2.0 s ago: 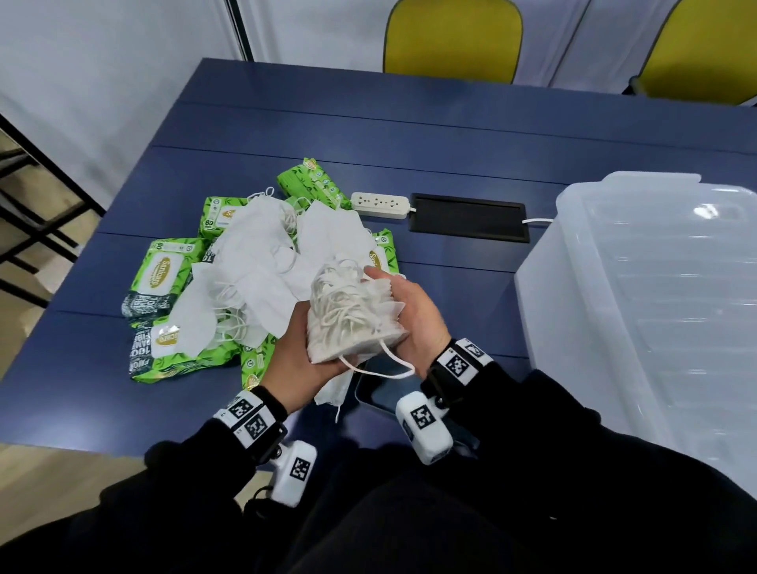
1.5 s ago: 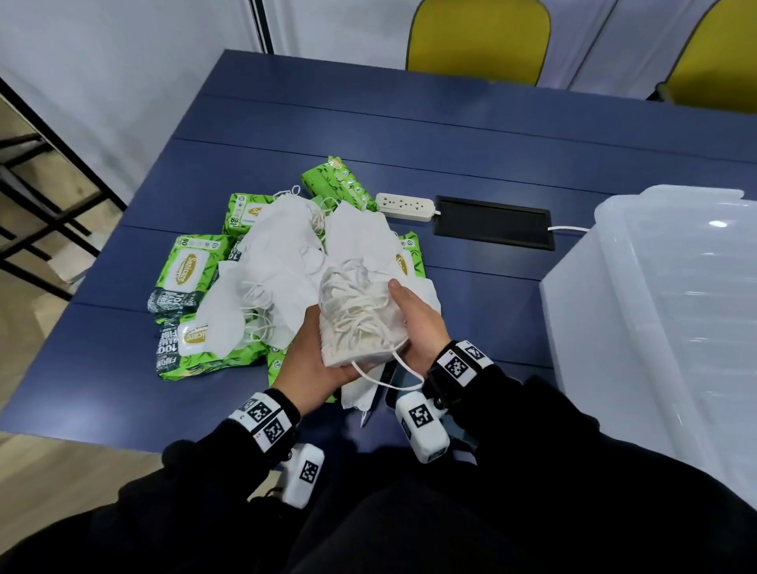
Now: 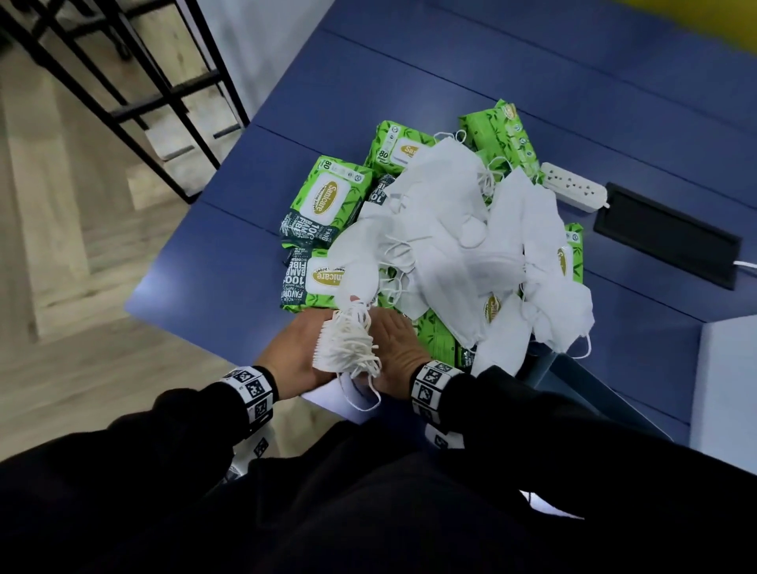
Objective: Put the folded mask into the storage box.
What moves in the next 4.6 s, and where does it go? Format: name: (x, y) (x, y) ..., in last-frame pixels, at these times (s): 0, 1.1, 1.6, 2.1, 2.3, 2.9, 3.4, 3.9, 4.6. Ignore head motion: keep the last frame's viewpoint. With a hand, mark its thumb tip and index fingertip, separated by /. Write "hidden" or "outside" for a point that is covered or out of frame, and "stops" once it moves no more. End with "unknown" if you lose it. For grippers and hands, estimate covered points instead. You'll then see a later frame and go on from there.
thick stack of white masks: (347, 343) (492, 308) (595, 403) (630, 434) (633, 435) (590, 397) (591, 405) (586, 402) (583, 404)
left hand: (351, 367)/(343, 317) (469, 364)/(463, 295) (547, 416)/(568, 362) (596, 422)/(639, 398) (590, 419)/(620, 389) (550, 403)/(597, 350) (563, 431)/(594, 358) (562, 426)/(580, 350) (547, 429)/(566, 346)
right hand: (354, 375)/(359, 314) (470, 332)/(500, 268) (696, 403)/(696, 375) (654, 459)/(659, 441) (645, 463)/(665, 418) (571, 429)/(609, 370) (579, 442)/(610, 373) (576, 434)/(604, 363) (578, 439)/(604, 366)

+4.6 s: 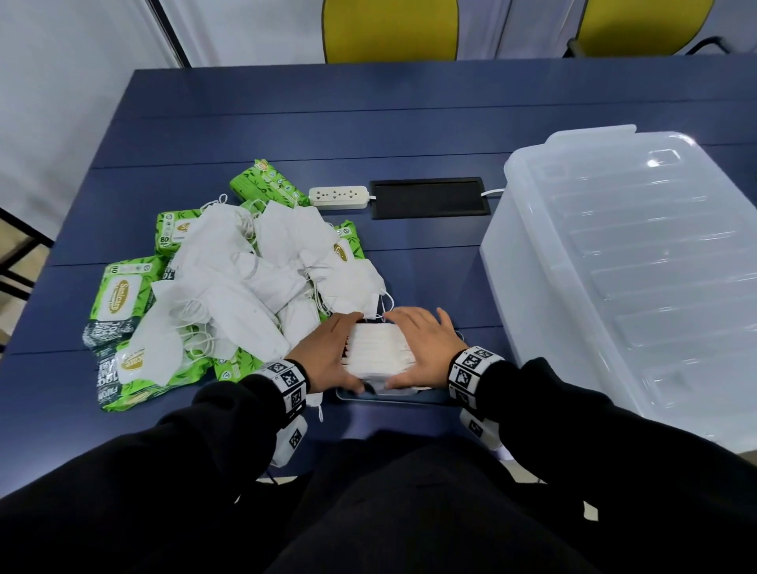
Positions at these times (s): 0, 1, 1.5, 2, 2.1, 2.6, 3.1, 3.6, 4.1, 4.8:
small bunch of folded white masks: hidden hidden hidden hidden hidden hidden (320, 268) (313, 268) (273, 274) (320, 268)
left hand: (366, 388)/(358, 314) (340, 378)/(358, 339) (371, 384)/(361, 327) (365, 364)/(362, 329) (368, 365)/(362, 326) (335, 346)/(339, 321) (257, 301)/(267, 292) (291, 308)/(296, 259) (258, 277)/(254, 285) (301, 260)/(295, 253)
right hand: (384, 382)/(387, 314) (368, 382)/(369, 319) (368, 376)/(385, 302) (365, 376)/(376, 315) (365, 374)/(377, 317) (367, 391)/(373, 318) (380, 275)/(380, 277) (330, 302)/(331, 279) (376, 260)/(367, 249) (348, 265)/(353, 258)

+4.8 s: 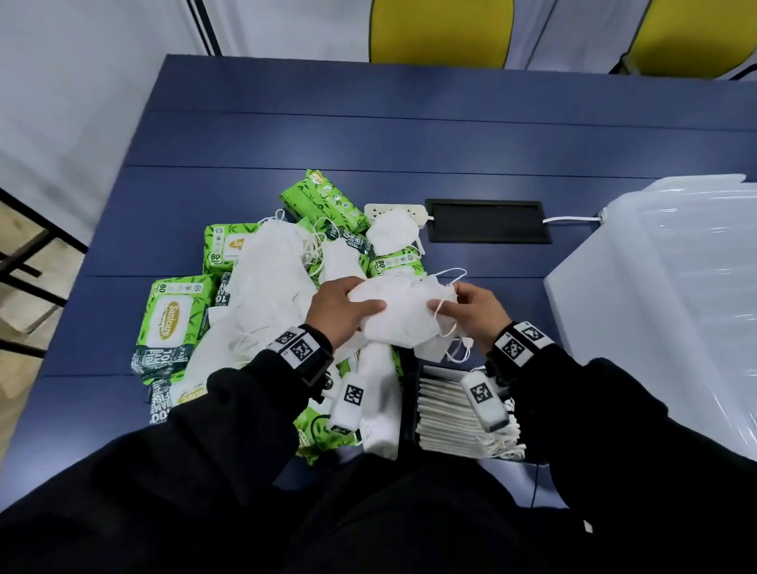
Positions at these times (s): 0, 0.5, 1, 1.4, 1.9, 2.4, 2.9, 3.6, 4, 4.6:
small bunch of folded white masks: (400, 308) (339, 291) (348, 303) (350, 301) (350, 302) (316, 294) (292, 245) (317, 301) (297, 300) (309, 314)
long white mask: hidden (478, 254) (477, 253) (477, 246) (425, 258) stops
white mask with ear loops: (440, 343) (471, 307) stops
folded white mask: (394, 231) (394, 231) (394, 231) (394, 231) (394, 231) (394, 229) (387, 262) (391, 302) hidden hidden
left hand: (386, 302)/(375, 291) (318, 281)/(307, 301) (322, 297)/(319, 304) (322, 300)/(329, 296) (323, 301)/(327, 298) (291, 302)/(283, 297) (281, 275)/(266, 269) (270, 355)/(291, 307) (234, 313)/(206, 270) (264, 323)/(250, 329)
right hand: (431, 306)/(437, 300) (501, 266)/(494, 276) (494, 274)/(484, 261) (470, 309)/(468, 269) (445, 246)/(439, 242) (404, 229)/(408, 221) (391, 295)/(383, 279) (388, 310)/(377, 303) (361, 312)/(350, 312) (346, 305)/(319, 313)

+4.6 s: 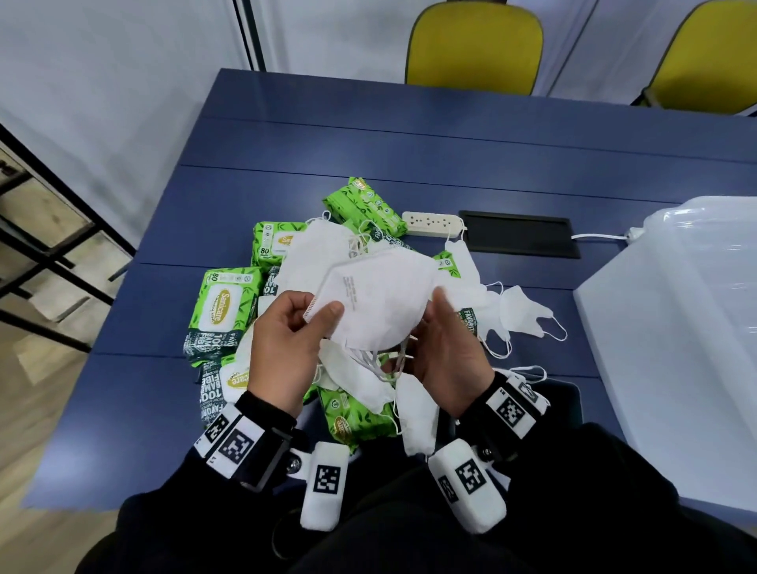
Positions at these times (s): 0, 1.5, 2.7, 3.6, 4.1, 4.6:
small bunch of folded white masks: (378, 296) (355, 340) (261, 322) (263, 330) (255, 338) (241, 330)
long white mask: hidden (381, 272) (379, 264) (401, 263) (422, 260) (402, 234)
left hand: (338, 302)/(323, 307) (322, 360)/(329, 300) (235, 331)/(234, 304) (233, 332)/(234, 312) (230, 345)/(230, 323) (214, 335)/(210, 316)
right hand: (424, 285)/(385, 297) (381, 325)/(384, 333) (365, 305)/(372, 283) (383, 324)/(395, 288) (451, 295)/(453, 280) (416, 316)/(409, 305)

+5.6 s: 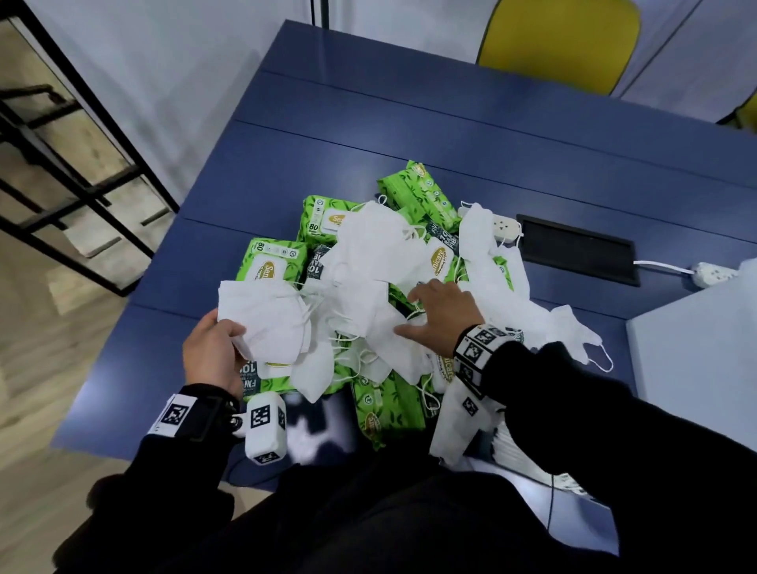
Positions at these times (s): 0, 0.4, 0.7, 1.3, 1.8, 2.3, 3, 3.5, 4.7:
small bunch of folded white masks: (264, 320) (243, 334) (209, 321) (187, 308) (224, 301) (272, 286) (346, 286) (400, 322) (415, 344)
long white mask: (396, 341) (396, 343) (427, 355) (425, 358) (439, 357) (454, 356) (454, 356) hidden hidden
folded white mask: hidden hidden (377, 243) (377, 243) (370, 245) (433, 244) (453, 262) (461, 281) hidden
left hand: (242, 334)/(242, 309) (220, 335)/(225, 321) (185, 330)/(184, 318) (174, 325)/(162, 311) (211, 316)/(201, 302) (249, 293)/(246, 285) (317, 279)/(322, 250) (374, 302)/(397, 282) (376, 331)/(379, 291)
right hand: (396, 329)/(412, 302) (425, 336)/(411, 329) (405, 311)/(407, 285) (402, 324)/(390, 321) (368, 269)/(383, 260) (461, 246)/(471, 232) (482, 247)/(477, 242) (465, 301)/(456, 284) (489, 325)/(493, 341)

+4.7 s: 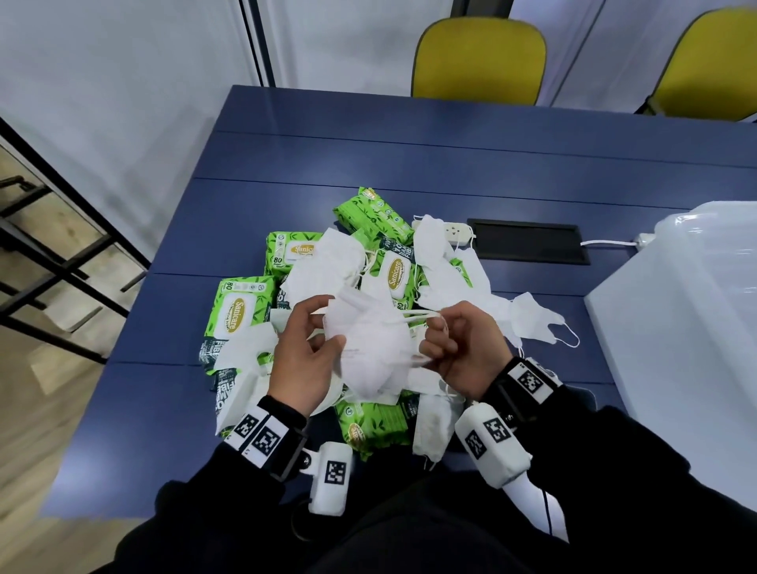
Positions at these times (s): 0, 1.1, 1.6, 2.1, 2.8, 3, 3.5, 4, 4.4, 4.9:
small bunch of folded white masks: (373, 343) (388, 352) (382, 339) (463, 332) (559, 395) (608, 379) (599, 426) (568, 457) (562, 480) (533, 479)
left hand: (337, 339)/(332, 301) (355, 350)/(368, 335) (360, 336)/(358, 299) (454, 318)/(446, 293) (474, 378)/(476, 385) (475, 400)/(479, 375) (564, 402)/(557, 361) (539, 448)/(530, 421) (536, 484)/(527, 439) (509, 469)/(524, 431)
right hand: (435, 314)/(440, 327) (398, 288)/(388, 296) (408, 327)/(397, 304) (482, 389)/(477, 288) (568, 431)/(550, 423) (611, 413)/(590, 410) (613, 451)/(572, 434) (584, 422)/(565, 421) (567, 407)/(581, 424) (564, 447)/(550, 427)

